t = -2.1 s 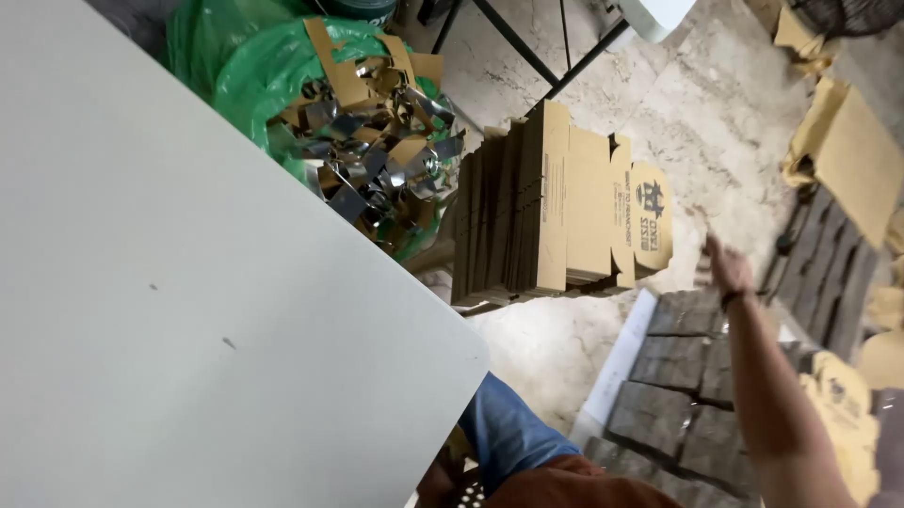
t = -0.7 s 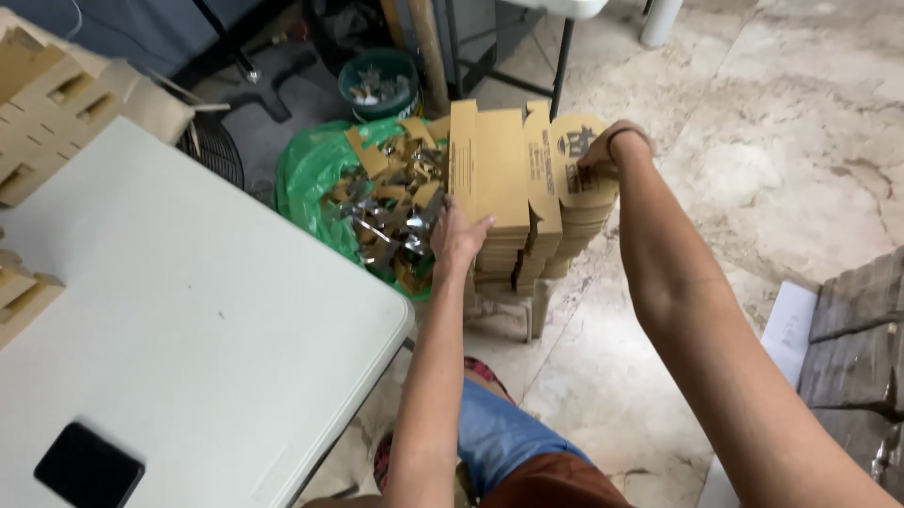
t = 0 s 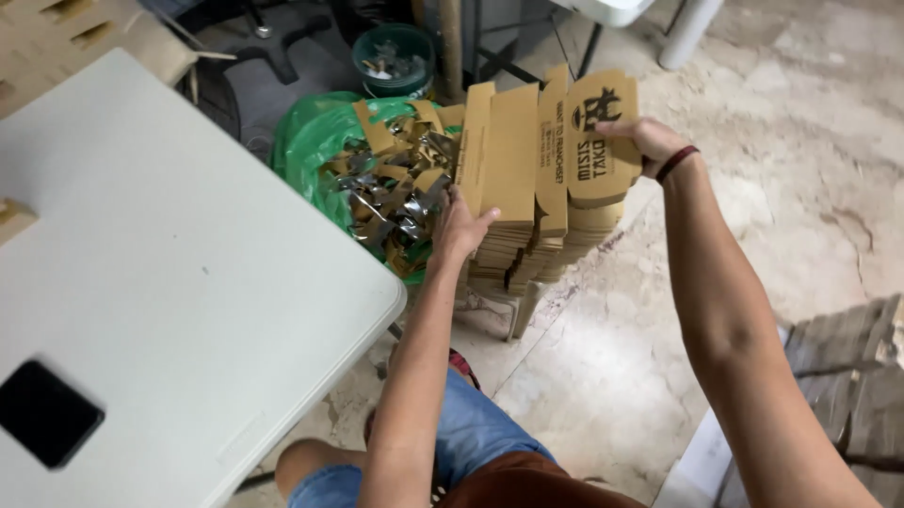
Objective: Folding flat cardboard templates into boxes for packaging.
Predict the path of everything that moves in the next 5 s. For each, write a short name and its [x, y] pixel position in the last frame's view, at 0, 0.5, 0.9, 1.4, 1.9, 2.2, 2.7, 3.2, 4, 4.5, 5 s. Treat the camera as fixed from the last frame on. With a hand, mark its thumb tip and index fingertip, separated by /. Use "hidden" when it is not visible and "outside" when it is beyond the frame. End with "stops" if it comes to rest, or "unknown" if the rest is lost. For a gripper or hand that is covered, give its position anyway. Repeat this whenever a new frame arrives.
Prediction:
bundle of flat brown printed cardboard box templates: [544, 152] [286, 150] [217, 309] [238, 302] [240, 277] [241, 277] [232, 309] [251, 300] [303, 425] outside outside
left hand: [496, 202]/[450, 181] [186, 210]/[13, 208] [173, 361]/[135, 343] [240, 353]/[222, 346] [216, 351]/[213, 341] [219, 349]/[215, 343] [223, 355]/[222, 350] [226, 359]/[224, 344] [259, 491]/[277, 460] outside outside
right hand: [592, 105]/[605, 112] [251, 155]/[211, 69] [147, 314]/[116, 235] [218, 183]/[226, 185] [357, 150]/[363, 211] [487, 186]/[418, 185] [73, 338]/[189, 251] [187, 332]/[213, 277] unknown

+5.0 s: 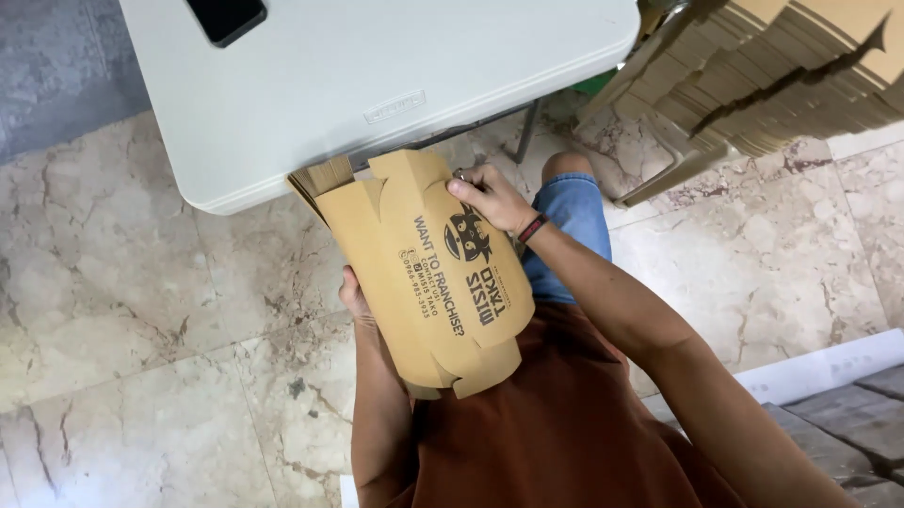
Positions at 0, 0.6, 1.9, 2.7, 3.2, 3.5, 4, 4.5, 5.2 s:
bundle of flat brown printed cardboard box templates: [431, 268] [454, 270] [444, 284] [466, 284] [472, 288] [458, 304] [465, 312] [464, 317] [469, 322]
left hand: [358, 273]/[377, 250] [359, 277]/[341, 255] [376, 210]/[384, 237] [369, 236]/[375, 275] [352, 234]/[363, 281] [330, 259]/[344, 298] [337, 264]/[363, 307] [335, 271]/[365, 309] [347, 283]/[372, 318]
right hand: [445, 183]/[465, 207] [475, 222]/[525, 219] [428, 279]/[471, 255] [471, 271]/[478, 227] [555, 296]/[535, 270] [540, 304]/[518, 290] [546, 313]/[520, 305] [547, 312]/[515, 295] [554, 315]/[516, 293]

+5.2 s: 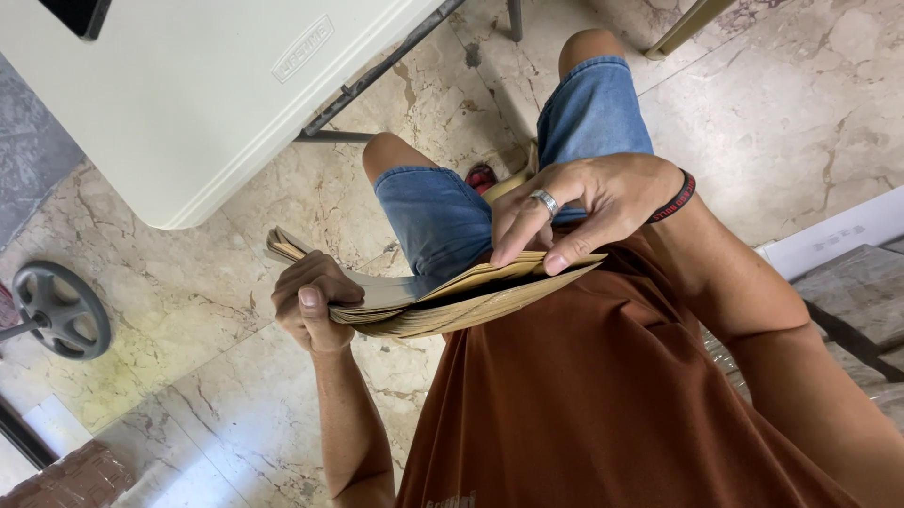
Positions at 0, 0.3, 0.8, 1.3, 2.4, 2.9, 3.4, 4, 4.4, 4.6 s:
bundle of flat brown printed cardboard box templates: [452, 299] [454, 297] [451, 280] [449, 274] [438, 279] stops
left hand: [305, 293]/[357, 308] [304, 295]/[357, 308] [304, 293]/[338, 311] [309, 281]/[341, 305] [300, 275]/[339, 301] [300, 288]/[339, 308] [294, 285]/[335, 308] [301, 277]/[338, 299] [296, 290]/[336, 309] [298, 292]/[337, 309]
right hand: [550, 270]/[494, 260] [551, 277]/[491, 257] [531, 233]/[490, 225] [535, 281]/[507, 252] [532, 302]/[483, 255] [521, 281]/[481, 249] [502, 251]/[459, 226] [513, 305]/[471, 252] [514, 292]/[474, 253] [517, 295]/[475, 255]

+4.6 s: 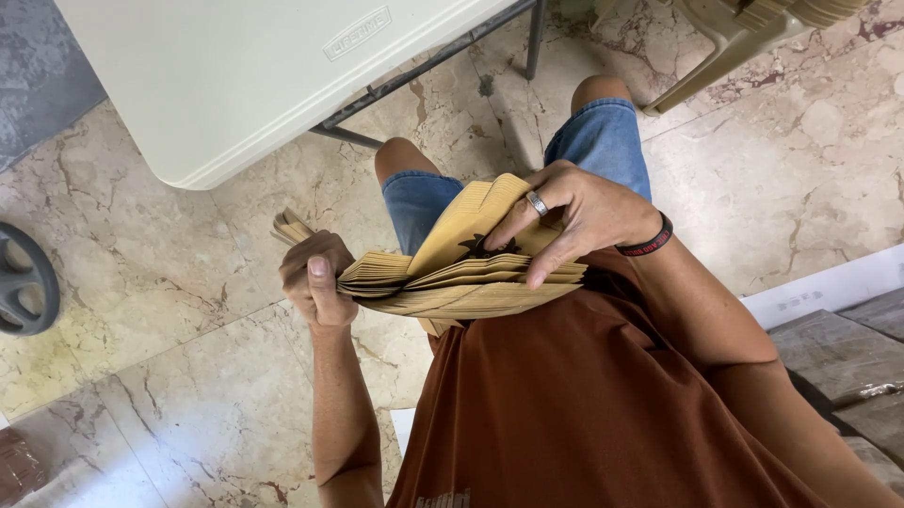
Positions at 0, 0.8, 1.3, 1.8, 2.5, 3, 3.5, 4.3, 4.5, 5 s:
left hand: [314, 260]/[344, 288] [320, 246]/[333, 284] [321, 249]/[335, 284] [323, 248]/[334, 284] [323, 246]/[336, 282] [327, 244]/[339, 280] [326, 246]/[334, 281] stops
right hand: [530, 290]/[494, 247] [516, 313]/[477, 223] [520, 286]/[474, 217] [494, 217]/[476, 209] [514, 294]/[470, 222] [498, 220]/[466, 221] [500, 295]/[462, 228] [505, 288]/[461, 230] [484, 234]/[460, 226] [492, 311]/[452, 239]

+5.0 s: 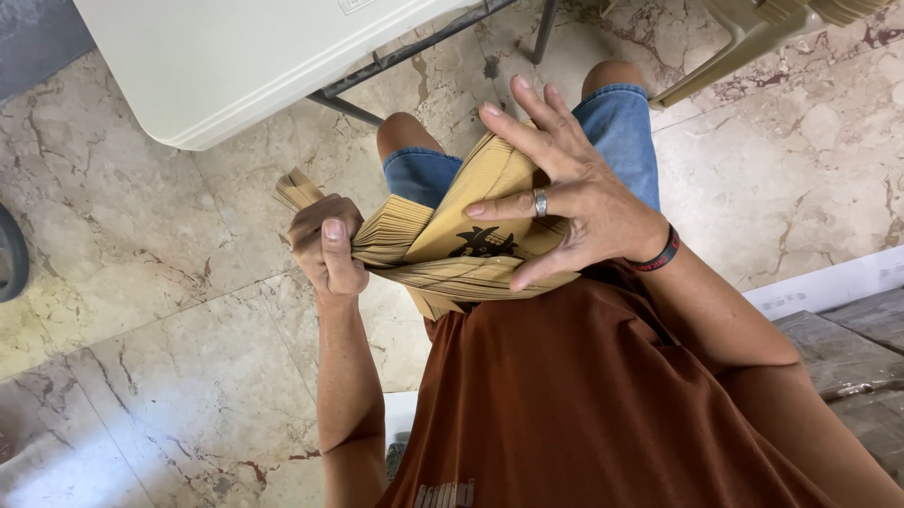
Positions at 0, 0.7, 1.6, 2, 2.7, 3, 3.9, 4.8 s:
right hand: [505, 291]/[468, 213] [506, 254]/[474, 201] [508, 277]/[468, 210] [508, 268]/[470, 208] [498, 300]/[454, 219] [491, 279]/[454, 218] [487, 228]/[447, 225] [482, 259]/[454, 223]

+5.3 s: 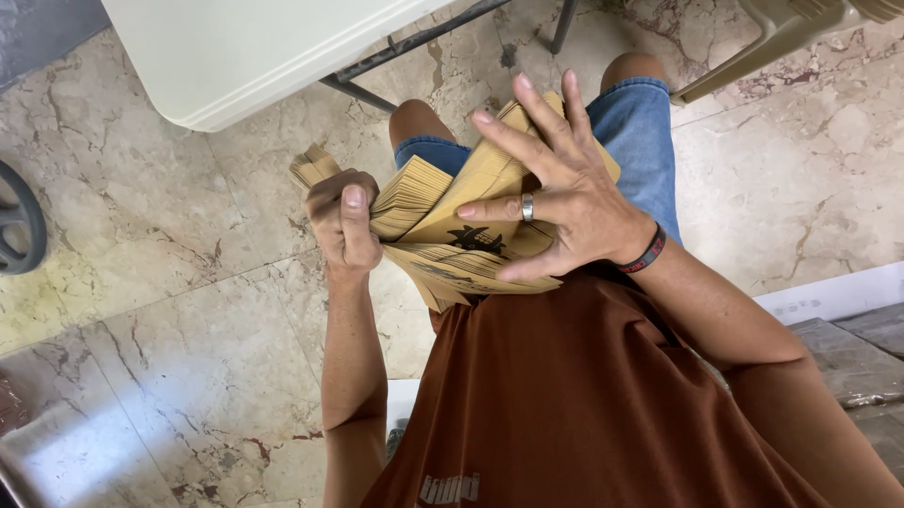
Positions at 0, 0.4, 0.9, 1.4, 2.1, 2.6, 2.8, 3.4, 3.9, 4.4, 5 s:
right hand: [492, 267]/[454, 210] [485, 285]/[456, 215] [490, 277]/[456, 218] [489, 268]/[457, 219] [488, 306]/[448, 220] [487, 285]/[451, 222] [488, 281]/[452, 222] [486, 271]/[453, 224] [480, 243]/[450, 217] [477, 304]/[442, 232] [481, 279]/[446, 232]

